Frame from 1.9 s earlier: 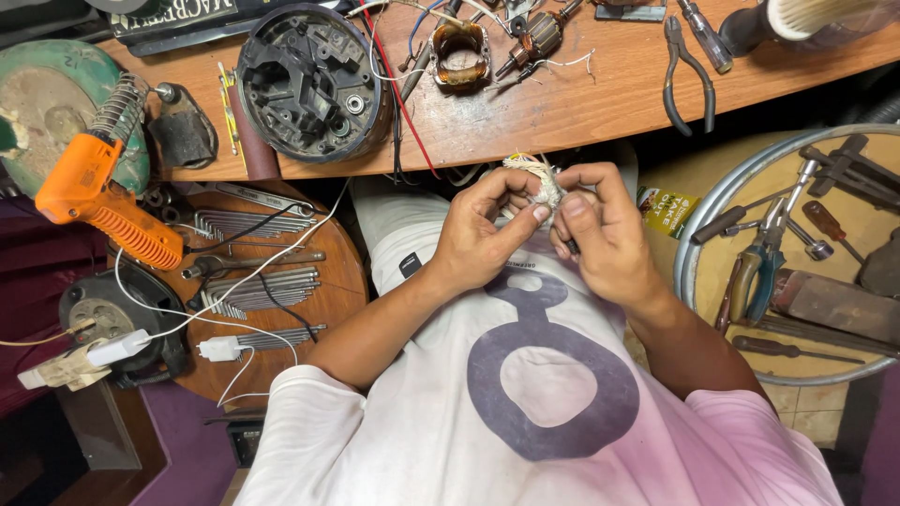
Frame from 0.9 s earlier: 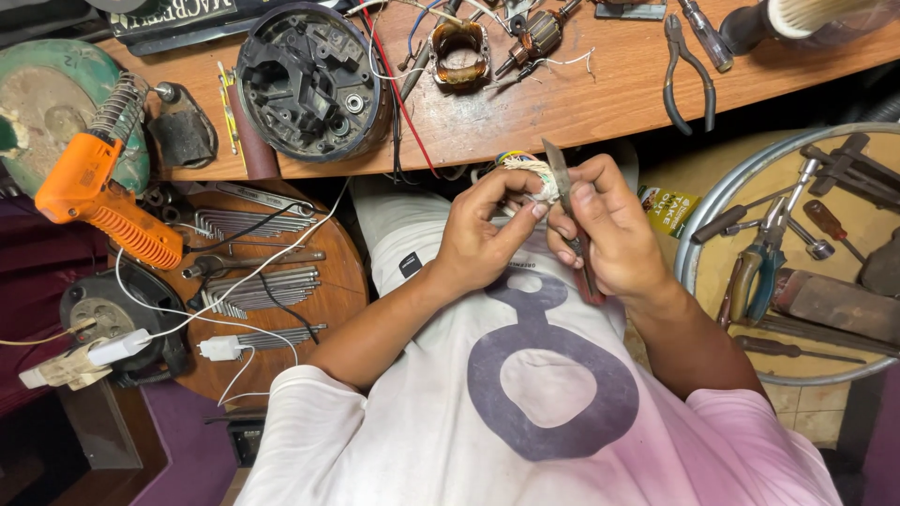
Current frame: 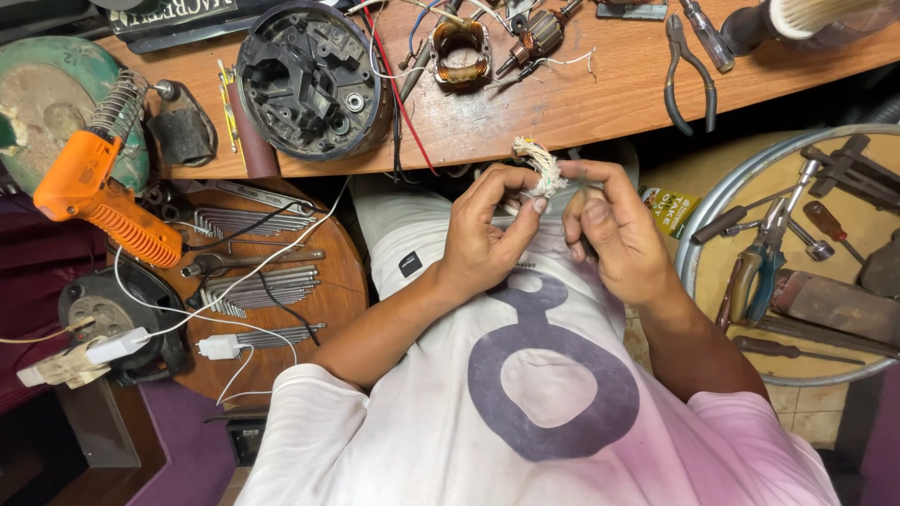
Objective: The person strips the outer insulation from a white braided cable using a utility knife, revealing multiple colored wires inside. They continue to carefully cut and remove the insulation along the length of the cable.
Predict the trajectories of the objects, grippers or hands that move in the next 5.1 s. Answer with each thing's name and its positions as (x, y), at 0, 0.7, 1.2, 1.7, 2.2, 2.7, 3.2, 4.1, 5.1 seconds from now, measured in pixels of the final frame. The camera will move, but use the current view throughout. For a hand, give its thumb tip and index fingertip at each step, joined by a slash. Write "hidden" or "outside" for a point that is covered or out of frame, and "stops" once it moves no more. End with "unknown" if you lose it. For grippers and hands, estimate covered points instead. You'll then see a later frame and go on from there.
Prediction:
white braided cable: (546, 174) (550, 192) (541, 166) (530, 170) (543, 180) (553, 177) (528, 165) (539, 165) (541, 176)
red-handled utility knife: (584, 236) (594, 186) (570, 203) (586, 206) (607, 184) (601, 179) (577, 204) (584, 204) (606, 200)
left hand: (539, 200)/(540, 184) (534, 184)/(538, 190) (532, 193)/(527, 173) (544, 193)/(521, 188) (530, 193)/(531, 185) (554, 208)/(552, 185) (539, 192)/(539, 170) (547, 195)/(547, 184) (549, 202)/(548, 195)
right hand: (583, 202)/(562, 175) (566, 184)/(562, 175) (581, 213)/(560, 186) (570, 200)/(553, 172) (578, 181)/(570, 167) (575, 173)/(570, 168) (579, 210)/(561, 176) (587, 206)/(561, 175) (561, 184)/(561, 158)

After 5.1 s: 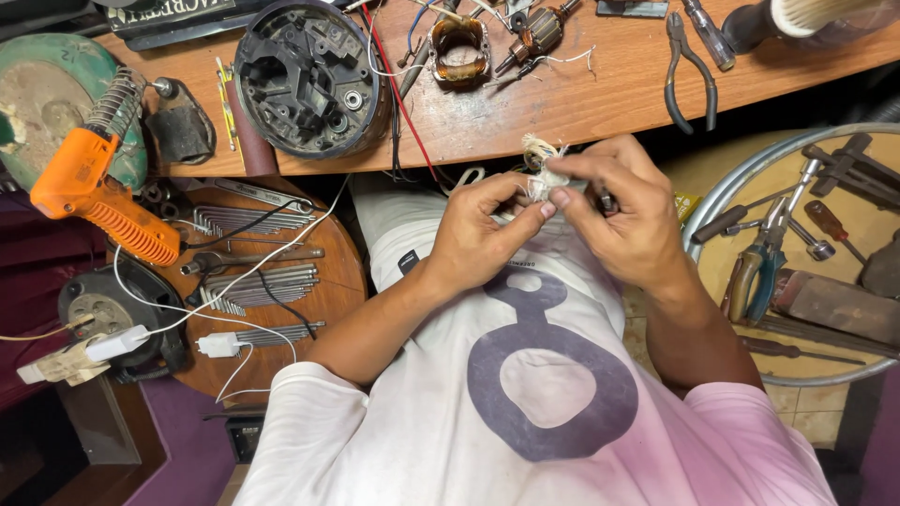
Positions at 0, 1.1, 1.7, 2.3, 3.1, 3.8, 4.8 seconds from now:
white braided cable: (541, 177) (539, 176) (545, 179) (563, 180) (546, 189) (551, 196) (564, 203)
red-handled utility knife: (606, 201) (601, 176) (596, 191) (623, 174) (624, 175) (603, 214) (652, 153)
left hand: (550, 203)/(548, 196) (524, 174)/(529, 184) (524, 182)/(526, 187) (556, 218)/(559, 208) (531, 193)/(531, 193) (545, 176)/(553, 178) (532, 223)/(531, 193)
right hand: (561, 185)/(562, 159) (557, 172)/(558, 175) (570, 155)/(561, 163) (600, 152)/(589, 159) (596, 167)/(581, 166) (561, 226)/(559, 168) (616, 132)/(603, 149)

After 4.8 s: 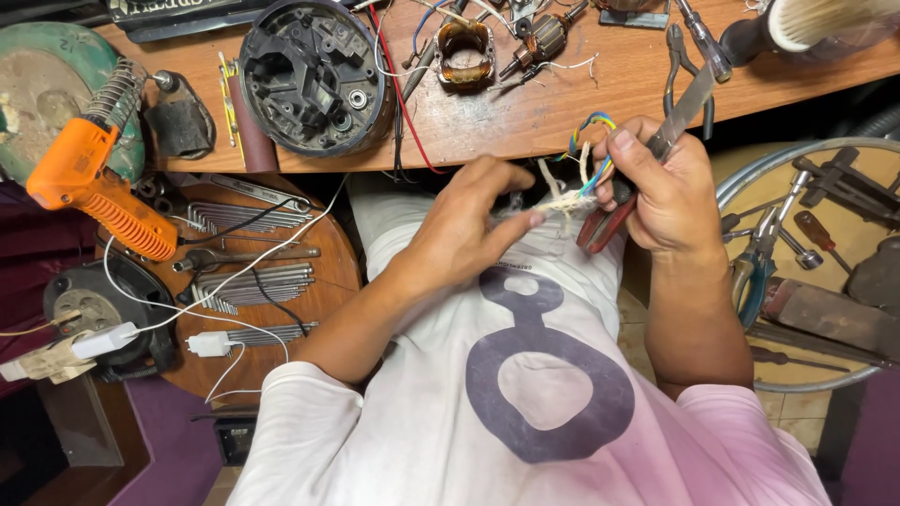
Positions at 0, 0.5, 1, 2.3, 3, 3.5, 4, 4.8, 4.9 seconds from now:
white braided cable: (562, 202) (574, 199) (558, 195) (548, 186) (551, 189) (552, 197) (547, 199) (542, 170) (539, 167)
red-handled utility knife: (650, 155) (662, 146) (654, 151) (640, 152) (647, 153) (630, 153) (636, 145) (640, 214) (625, 219)
left hand: (531, 222)/(530, 192) (538, 186)/(541, 165) (561, 223)/(555, 185) (552, 200)/(564, 179) (543, 188)/(552, 186) (548, 207)/(543, 197) (567, 214)/(549, 193) (532, 172)/(519, 177) (529, 168)/(523, 168)
right hand: (615, 133)/(602, 150) (617, 127)/(606, 144) (618, 121)/(602, 139) (605, 123)/(594, 139) (614, 122)/(601, 142) (590, 141)/(582, 158) (600, 120)/(592, 139) (618, 221)/(607, 191) (603, 225)/(594, 196)

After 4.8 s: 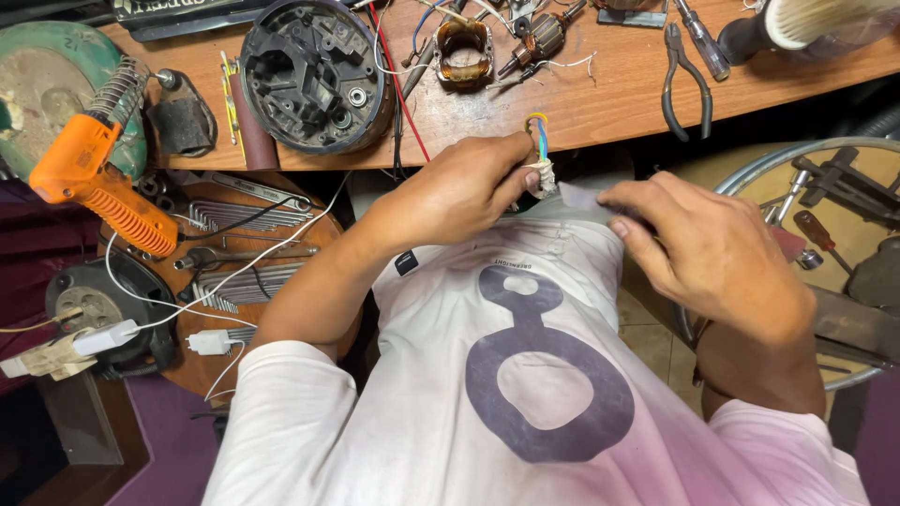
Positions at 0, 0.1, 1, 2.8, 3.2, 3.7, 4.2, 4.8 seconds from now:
white braided cable: (543, 171) (541, 168) (576, 147) (584, 192) (596, 209) (744, 190) (614, 140) (543, 89)
red-handled utility knife: (640, 215) (626, 220) (613, 167) outside (642, 195) (850, 168) (726, 144) (625, 152)
left hand: (533, 173)/(521, 178) (530, 170)/(525, 170) (555, 170)/(554, 164) (552, 211)/(545, 212) (579, 217)/(572, 217) (534, 211)/(517, 200) (601, 181)/(594, 161) (487, 141)/(514, 121)
right hand: (618, 222)/(607, 193) (604, 226)/(595, 197) (593, 167)/(600, 123) (870, 178)/outside (600, 213)/(601, 175) (783, 147)/(791, 140) (639, 134)/(651, 123) (584, 161)/(595, 154)

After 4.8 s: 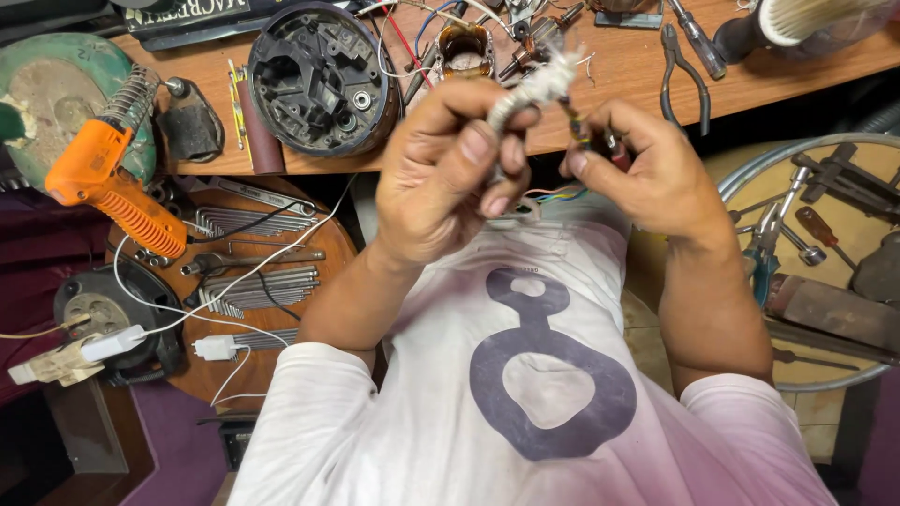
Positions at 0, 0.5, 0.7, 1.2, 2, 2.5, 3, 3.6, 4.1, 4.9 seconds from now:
white braided cable: (534, 89) (571, 103) (525, 81) (633, 86) (569, 146) (560, 146) (549, 150) (551, 150) (551, 152) (544, 146)
red-handled utility knife: (616, 148) (735, 99) (800, 73) (670, 146) (670, 119) (621, 159) (610, 176) (608, 164) (603, 162) (589, 183)
left hand: (482, 136)/(507, 117) (530, 162)/(545, 145) (493, 149)/(530, 138) (609, 157)/(627, 138) (552, 184)/(562, 172) (548, 182)/(565, 183) (526, 177)/(547, 191) (537, 183)/(549, 181) (537, 183)/(549, 178) (531, 176)/(545, 171)
right hand: (577, 157)/(588, 150) (859, 135)/(831, 140) (735, 35)/(731, 34) (690, 122)/(622, 105) (641, 94)/(632, 109) (571, 150)/(574, 151) (564, 156)/(564, 144) (565, 155)/(562, 159) (558, 161)/(562, 165) (546, 171)/(551, 174)

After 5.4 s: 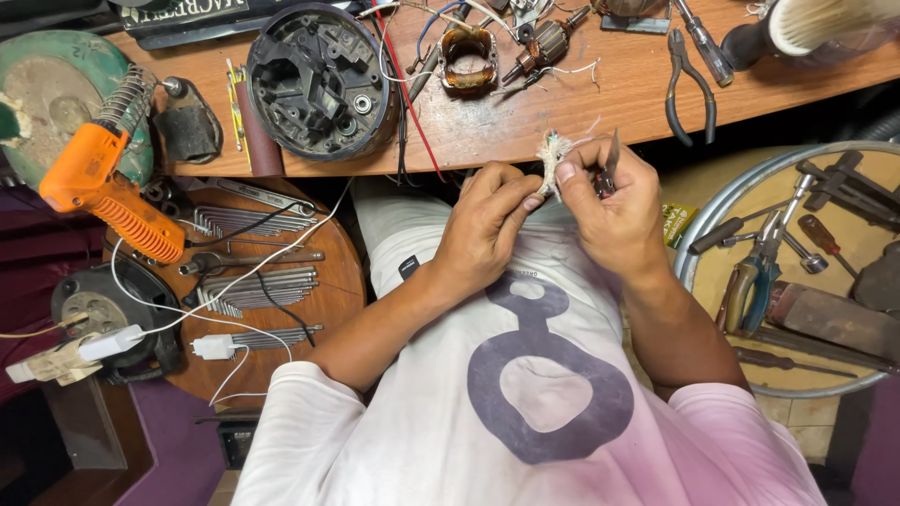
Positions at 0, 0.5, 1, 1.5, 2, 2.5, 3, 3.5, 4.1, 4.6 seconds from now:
white braided cable: (551, 164) (550, 159) (554, 166) (537, 159) (528, 167) (543, 166) (547, 166) (551, 171) (558, 186) (554, 177)
red-handled utility knife: (606, 180) (597, 186) (646, 140) (559, 206) (552, 197) (558, 211) (559, 203) (583, 238) (588, 217) (566, 208)
left hand: (536, 197)/(549, 186) (532, 195)/(543, 184) (533, 199)/(554, 197) (534, 196)/(543, 187) (539, 202)/(543, 199) (535, 195)/(544, 195) (544, 208)/(551, 203) (539, 201)/(550, 199) (546, 211)/(561, 203) (540, 213)/(550, 212)
right hand: (563, 164)/(565, 172) (553, 170)/(560, 177) (602, 136)/(604, 133) (560, 203)/(550, 165) (564, 196)/(546, 178) (566, 214)/(559, 169) (563, 203)/(559, 174) (585, 202)/(565, 174) (591, 182)/(567, 180) (572, 214)/(560, 189)

